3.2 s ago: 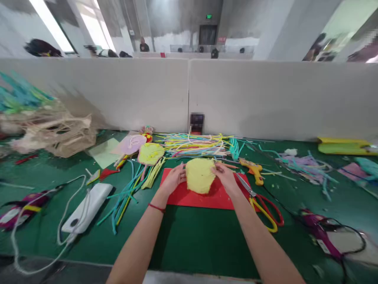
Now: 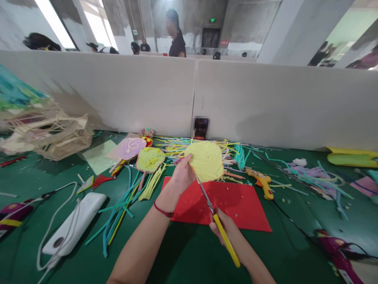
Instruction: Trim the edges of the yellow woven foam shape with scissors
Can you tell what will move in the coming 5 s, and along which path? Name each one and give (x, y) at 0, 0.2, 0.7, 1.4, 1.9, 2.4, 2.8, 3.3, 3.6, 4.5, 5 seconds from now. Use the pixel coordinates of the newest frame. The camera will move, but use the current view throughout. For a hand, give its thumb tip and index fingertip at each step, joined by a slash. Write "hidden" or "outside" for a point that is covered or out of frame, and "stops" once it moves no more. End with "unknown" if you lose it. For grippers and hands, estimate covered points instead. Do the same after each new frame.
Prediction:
yellow woven foam shape: (206, 160) (209, 162) (209, 163) (208, 163) (207, 162) (211, 163) (211, 164) (211, 165) (211, 163) (214, 166) (214, 167)
left hand: (194, 156)/(204, 149) (197, 158)/(207, 150) (197, 158)/(207, 153) (197, 157)/(206, 154) (197, 157)/(206, 154) (200, 158)/(209, 153) (200, 159)/(207, 154) (201, 159)/(208, 156) (201, 159)/(208, 156) (204, 161)/(211, 157) (206, 161)/(213, 160)

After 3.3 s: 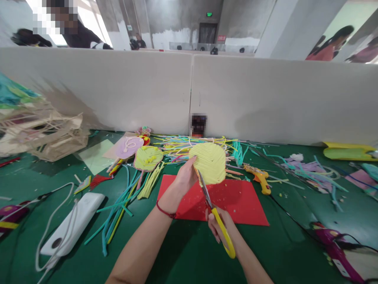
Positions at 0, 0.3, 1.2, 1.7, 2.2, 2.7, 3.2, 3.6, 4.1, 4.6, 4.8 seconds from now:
yellow woven foam shape: (209, 162) (208, 160) (211, 163) (212, 164) (212, 165) (213, 165) (210, 165) (212, 170) stops
left hand: (199, 157)/(205, 153) (199, 157)/(206, 154) (201, 158)/(208, 154) (203, 159)/(210, 157) (203, 159)/(211, 157) (202, 160)/(210, 155) (199, 157)/(209, 155) (202, 161)/(211, 158) (204, 163)/(211, 162) stops
right hand: (205, 212)/(207, 218) (203, 210)/(207, 218) (209, 210)/(202, 215) (208, 211)/(201, 215) (209, 211)/(205, 218) (205, 210)/(211, 219) (205, 206)/(209, 218) (207, 212)/(206, 219) (207, 202)/(209, 220) (206, 212)/(211, 222) (209, 211)/(210, 224)

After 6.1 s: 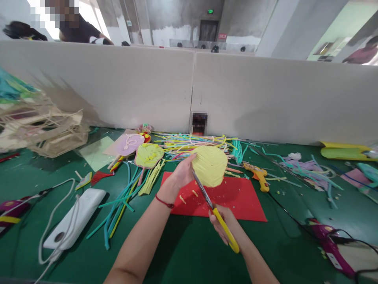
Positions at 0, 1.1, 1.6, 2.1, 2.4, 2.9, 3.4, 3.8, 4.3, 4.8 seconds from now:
yellow woven foam shape: (209, 165) (202, 161) (201, 158) (204, 160) (203, 160) (204, 162) (205, 184) (203, 171) (188, 144) (189, 146)
scissors with yellow and red handles: (214, 210) (223, 166) (221, 162) (227, 162) (226, 162) (228, 162) (222, 169) (234, 156) (217, 179) (211, 182)
left hand: (197, 156)/(208, 154) (188, 153)/(199, 151) (197, 166)/(200, 158) (185, 152)/(197, 152) (179, 150)/(196, 153) (183, 151)/(198, 154) (200, 180)/(201, 178) (200, 171)/(201, 167) (188, 149)/(184, 141) (193, 152)/(186, 143)
right hand: (207, 212)/(213, 219) (210, 170)/(214, 170) (210, 164)/(213, 163) (214, 162)/(216, 160) (213, 163)/(216, 160) (214, 165)/(217, 161) (214, 178)/(215, 175) (224, 156)/(223, 159) (210, 175)/(206, 185) (204, 179)/(202, 189)

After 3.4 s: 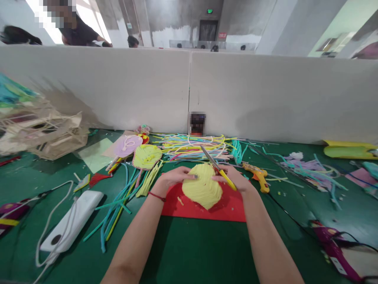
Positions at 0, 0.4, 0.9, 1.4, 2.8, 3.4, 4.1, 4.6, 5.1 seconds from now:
yellow woven foam shape: (203, 185) (201, 172) (184, 145) (186, 147) (190, 151) (191, 153) (193, 150) (202, 180) (197, 174)
scissors with yellow and red handles: (220, 170) (232, 156) (214, 180) (208, 184) (211, 182) (210, 183) (227, 178) (237, 175) (228, 181)
left hand: (197, 181)/(199, 179) (197, 172)/(199, 168) (185, 150)/(181, 142) (189, 153)/(183, 144) (194, 157)/(188, 149) (194, 158)/(189, 151) (192, 155)/(189, 145) (201, 169)/(204, 170) (188, 172)/(195, 166)
right hand: (212, 180)/(212, 176) (221, 157)/(220, 159) (206, 177)/(204, 187) (200, 180)/(199, 190) (207, 178)/(202, 193) (206, 178)/(202, 195) (216, 173)/(213, 183) (219, 177)/(222, 176) (212, 181)/(214, 183)

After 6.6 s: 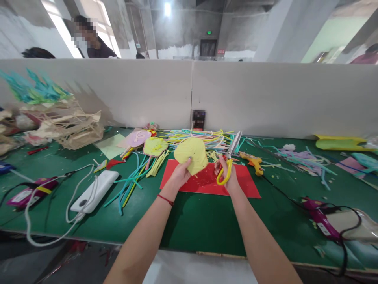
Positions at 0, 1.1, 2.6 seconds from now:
yellow woven foam shape: (191, 155) (197, 132) (205, 145)
scissors with yellow and red handles: (229, 159) (227, 139) (225, 142)
left hand: (192, 159)/(193, 153) (197, 136)/(200, 131) (194, 144)/(197, 145)
right hand: (219, 156)/(218, 164) (211, 137)/(215, 138) (211, 147)/(212, 143)

